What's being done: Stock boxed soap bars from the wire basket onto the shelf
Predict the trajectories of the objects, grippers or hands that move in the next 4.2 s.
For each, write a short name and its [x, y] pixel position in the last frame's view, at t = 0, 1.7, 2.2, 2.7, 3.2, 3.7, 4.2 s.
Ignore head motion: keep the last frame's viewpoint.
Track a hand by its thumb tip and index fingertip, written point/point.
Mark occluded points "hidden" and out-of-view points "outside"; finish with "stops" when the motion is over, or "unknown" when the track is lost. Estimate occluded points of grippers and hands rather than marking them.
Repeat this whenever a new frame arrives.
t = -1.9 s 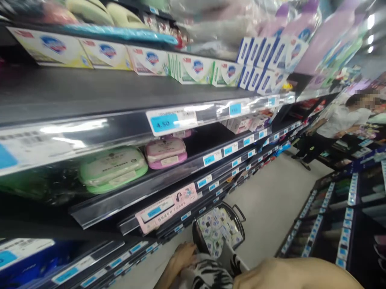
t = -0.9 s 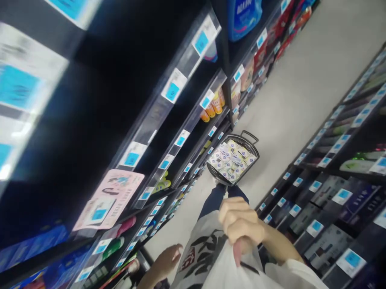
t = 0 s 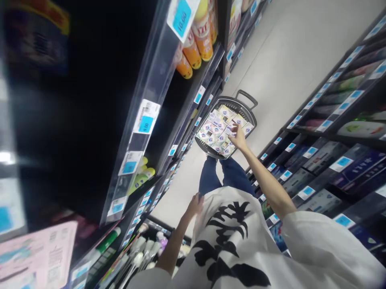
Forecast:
white and green soap box: hidden hidden hidden [150, 283] outside outside outside

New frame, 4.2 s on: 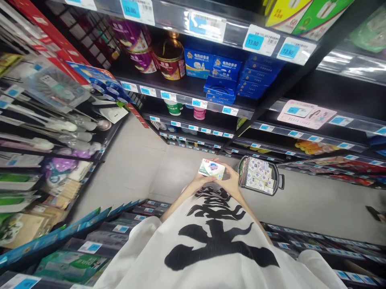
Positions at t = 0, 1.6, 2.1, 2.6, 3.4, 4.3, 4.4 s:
white and green soap box: [212, 169] [221, 171] [227, 182] [227, 182] [222, 171] stops
left hand: [217, 178]/[216, 159] [221, 189]/[218, 164] [222, 192]/[223, 171] [221, 188]/[223, 172] [218, 181]/[215, 161] [210, 170]/[209, 161] [211, 170]/[209, 161]
right hand: [213, 177]/[217, 164] [225, 175]/[212, 172] unknown

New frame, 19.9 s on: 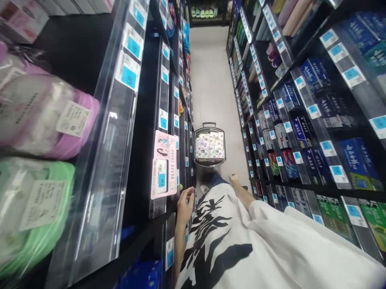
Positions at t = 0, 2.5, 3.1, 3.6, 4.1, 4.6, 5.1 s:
white and yellow soap box: hidden [208, 104] [197, 113] [195, 120] [190, 133] [191, 133] [195, 112]
left hand: [192, 193]/[193, 188] [209, 127]/[187, 102] [196, 126]/[178, 107] [183, 127]/[183, 115] [177, 134]/[191, 125] [176, 134]/[193, 125] [193, 134]/[176, 122]
right hand: [228, 170]/[230, 171] [213, 102]/[203, 92] [208, 98]/[200, 100] [192, 132]/[189, 108] [189, 142]/[178, 121] [191, 143]/[179, 121] [198, 115]/[200, 98]

